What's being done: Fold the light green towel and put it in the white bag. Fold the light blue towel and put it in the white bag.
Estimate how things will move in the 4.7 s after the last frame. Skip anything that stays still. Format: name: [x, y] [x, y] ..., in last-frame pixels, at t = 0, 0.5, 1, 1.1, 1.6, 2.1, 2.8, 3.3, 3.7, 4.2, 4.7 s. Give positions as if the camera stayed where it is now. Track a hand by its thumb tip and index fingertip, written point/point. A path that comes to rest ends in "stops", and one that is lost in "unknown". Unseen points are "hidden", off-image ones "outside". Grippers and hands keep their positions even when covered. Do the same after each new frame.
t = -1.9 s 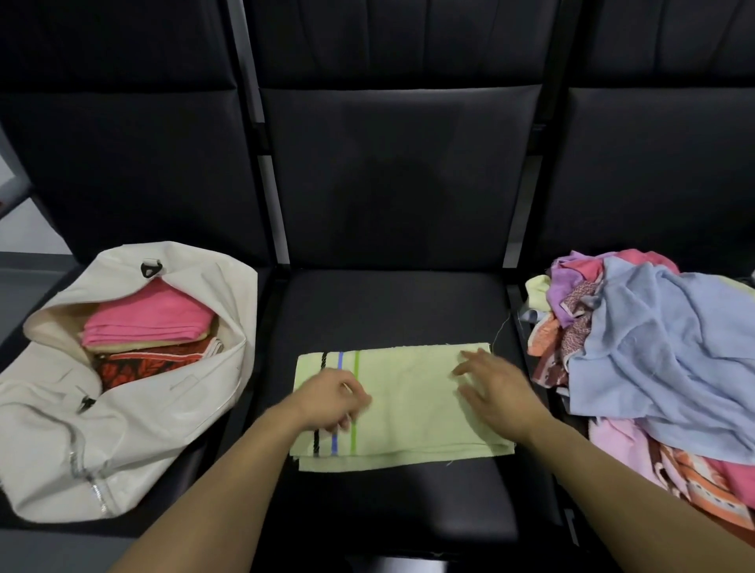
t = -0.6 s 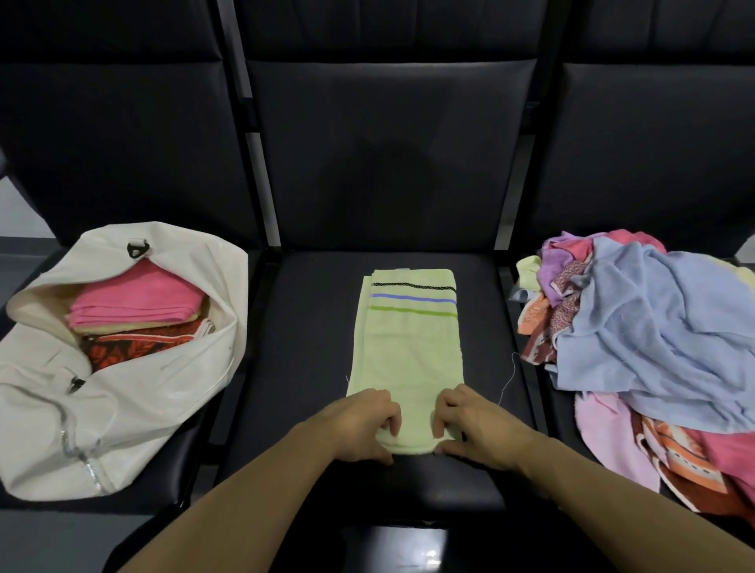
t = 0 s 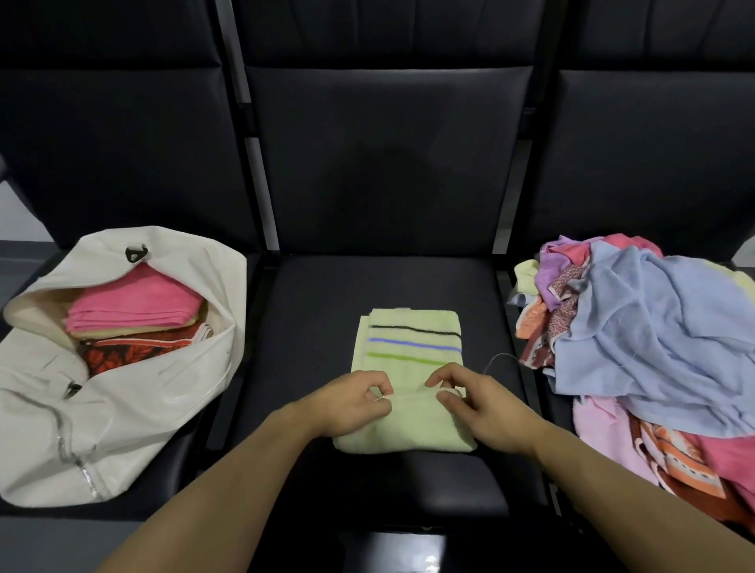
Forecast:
light green striped towel: [408, 380] [413, 374] [414, 380] [414, 377] [290, 337] [136, 333] [138, 269] [135, 288] [116, 289] stops
left hand: [387, 403]/[389, 403] [382, 324]/[387, 306] [389, 344]/[369, 359] [388, 338]/[369, 351] [238, 302]/[221, 303] [66, 283]/[81, 292] [57, 207]/[92, 222] [58, 237]/[97, 269] [168, 270]/[169, 269] [485, 314]/[460, 274] [651, 329]/[620, 294]
right hand: [439, 394]/[430, 388] [455, 316]/[454, 310] [434, 348]/[461, 365] [438, 342]/[458, 353] [311, 299]/[328, 291] [132, 276]/[139, 294] [154, 213]/[148, 234] [134, 236]/[138, 249] [183, 273]/[203, 258] [514, 319]/[522, 291] [716, 311]/[751, 295]

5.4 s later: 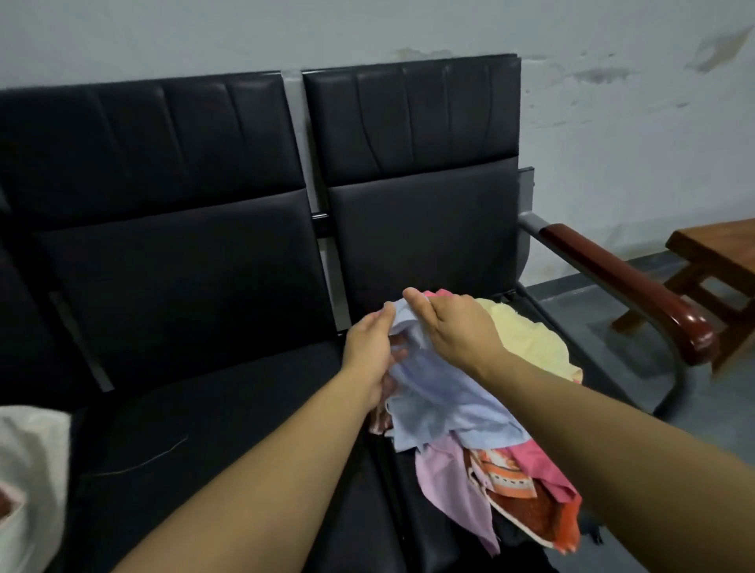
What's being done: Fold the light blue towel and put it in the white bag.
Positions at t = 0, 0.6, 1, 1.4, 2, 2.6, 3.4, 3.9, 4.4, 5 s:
light blue towel: [439, 390] [211, 432] [154, 428] [224, 401] [224, 462] [252, 509] [294, 485] [288, 486] [263, 482] [257, 477]
left hand: [393, 306]/[407, 315] [24, 258]/[114, 298] outside outside outside outside [147, 405]/[149, 419] [306, 402]/[302, 409] [447, 431]/[417, 448] [423, 442]/[415, 441]
right hand: [407, 294]/[428, 334] [70, 272]/[184, 310] [74, 247]/[194, 257] [251, 211]/[291, 245] [326, 317]/[363, 330] [343, 359]/[373, 373] [376, 333]/[385, 336] [388, 353]/[392, 342] [411, 347]/[406, 354] [401, 352]/[396, 346]

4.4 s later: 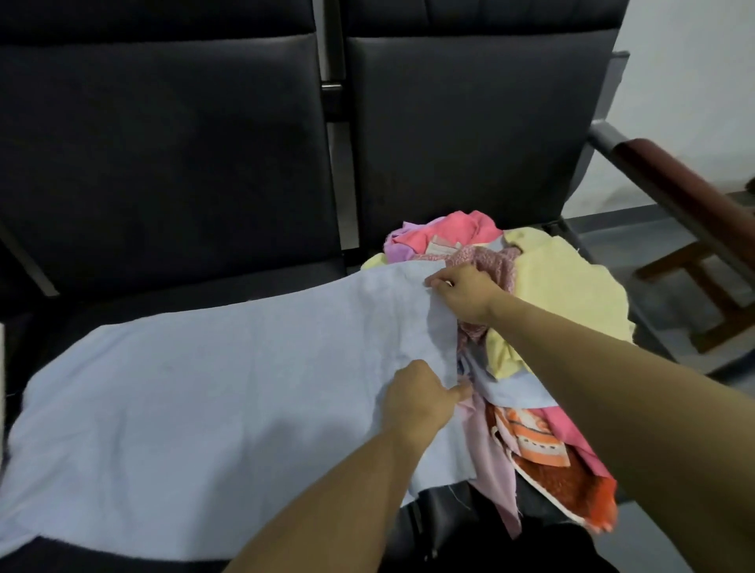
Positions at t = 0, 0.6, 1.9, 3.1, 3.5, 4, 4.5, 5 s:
light blue towel: [248, 413] [244, 410] [295, 404] [188, 420] [213, 411] [218, 418] [192, 424] [141, 397]
left hand: [475, 387]/[433, 400] [443, 395]/[432, 393] [491, 388]/[492, 415] [45, 456]/[28, 472] [76, 398]/[67, 394] [111, 382]/[118, 407] [60, 365]/[81, 390] outside
right hand: [438, 280]/[428, 287] [426, 287]/[419, 277] [508, 292]/[521, 241] [112, 310]/[139, 268] [295, 347]/[335, 328] [293, 388]/[308, 400] [296, 362]/[318, 392] [295, 329]/[306, 301]

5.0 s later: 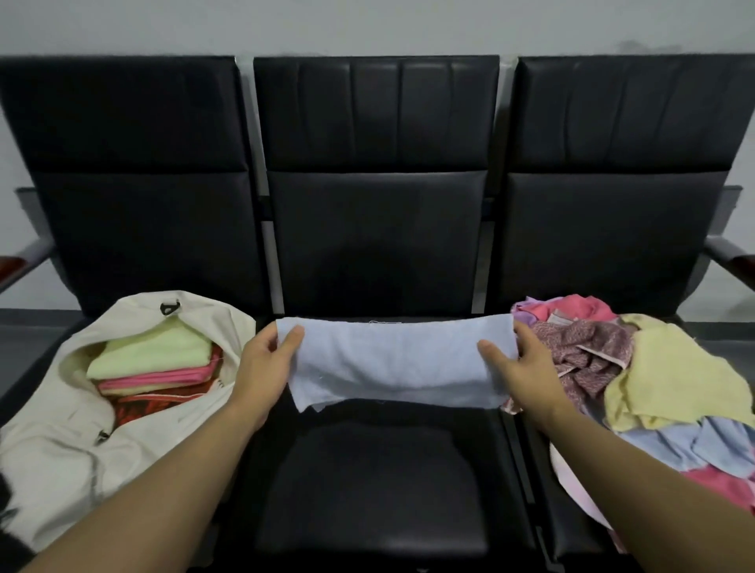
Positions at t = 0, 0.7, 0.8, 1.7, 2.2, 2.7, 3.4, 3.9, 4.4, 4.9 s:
light blue towel: [395, 360] [400, 429] [402, 429] [391, 415] [396, 407] [396, 409] [396, 392] [399, 442] [394, 438] [388, 433]
left hand: [298, 324]/[304, 324] [329, 390]/[315, 371] [329, 395]/[321, 381] [376, 433]/[361, 416] [401, 447]/[402, 444] [405, 511]/[398, 491] [396, 425]/[396, 430] [391, 408]/[386, 400] [357, 398]/[331, 388] [363, 417]/[345, 420]
right hand: [483, 340]/[488, 326] [463, 397]/[486, 370] [462, 400]/[481, 373] [419, 417]/[419, 393] [415, 472]/[421, 457] [436, 505]/[434, 484] [427, 418]/[429, 427] [420, 405]/[424, 394] [430, 394]/[440, 387] [409, 403]/[425, 411]

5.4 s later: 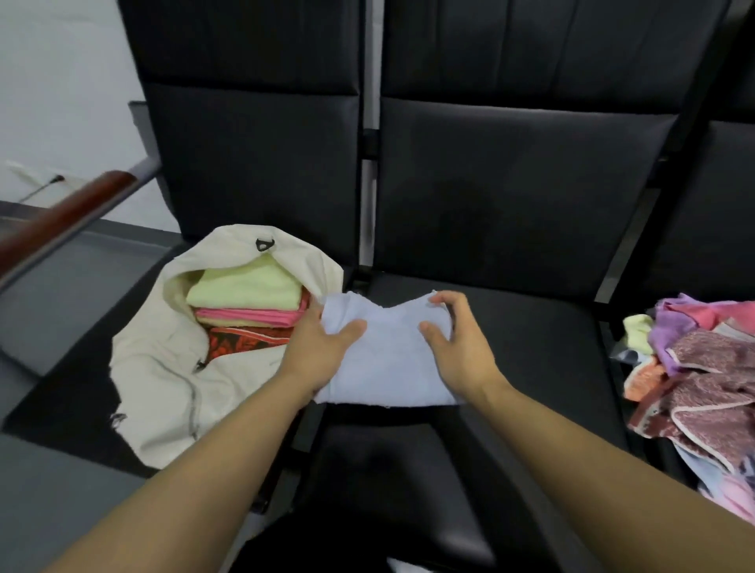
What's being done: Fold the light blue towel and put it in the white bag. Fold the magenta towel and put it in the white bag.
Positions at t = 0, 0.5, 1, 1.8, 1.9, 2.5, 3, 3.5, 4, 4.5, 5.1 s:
light blue towel: [387, 352] [261, 324] [254, 350] [238, 359] [240, 360] [220, 350] [252, 350] stops
magenta speckled towel: [705, 396] [705, 396] [705, 396] [705, 396] [705, 396] [705, 396] [705, 396] [705, 396] [742, 388] [743, 403] outside
left hand: [360, 318]/[344, 312] [213, 307]/[207, 298] [209, 340]/[207, 340] [199, 355]/[186, 345] [200, 357]/[191, 352] [178, 340]/[162, 349] [321, 327]/[303, 307] [694, 406]/[629, 357] outside outside outside
right hand: [427, 320]/[431, 302] [262, 314]/[279, 288] [241, 333]/[261, 338] [225, 333]/[264, 319] [234, 334]/[263, 333] [180, 316]/[228, 368] [382, 344]/[395, 352] [750, 441]/[753, 412] outside outside outside

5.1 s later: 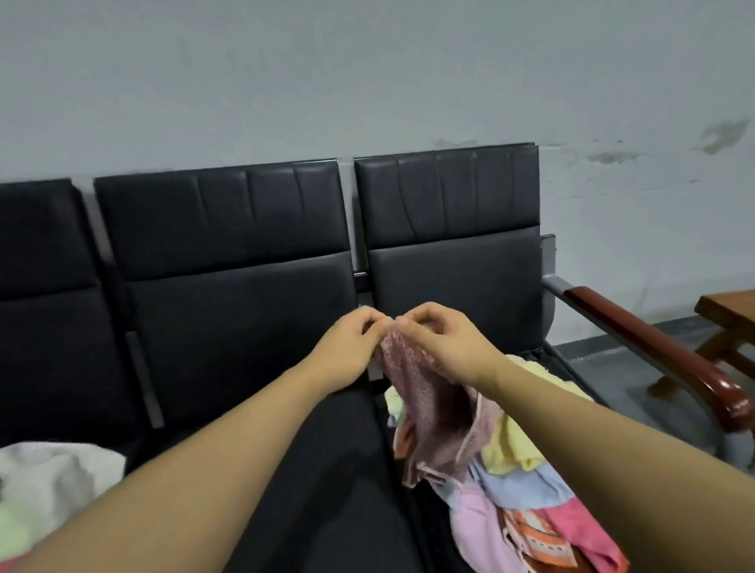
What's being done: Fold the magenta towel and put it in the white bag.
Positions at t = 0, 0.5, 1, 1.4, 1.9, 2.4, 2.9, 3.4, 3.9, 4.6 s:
magenta speckled towel: [434, 408] [254, 443] [237, 437] [258, 454] [279, 439] [260, 465] [238, 455] [230, 524] [284, 545] [317, 537]
left hand: [391, 318]/[394, 330] [154, 326]/[143, 356] [104, 370]/[48, 409] [134, 431]/[79, 442] [79, 506]/[22, 517] [30, 436]/[12, 467] outside outside [121, 442]/[83, 461] [196, 438]/[172, 424]
right hand: [395, 319]/[399, 329] [298, 375]/[353, 380] [290, 375]/[338, 381] [346, 335]/[365, 362] [452, 328]/[455, 323] [455, 359]/[453, 378] [426, 332]/[428, 343] [422, 372]/[468, 393] [389, 391]/[426, 391] [391, 396]/[404, 382]

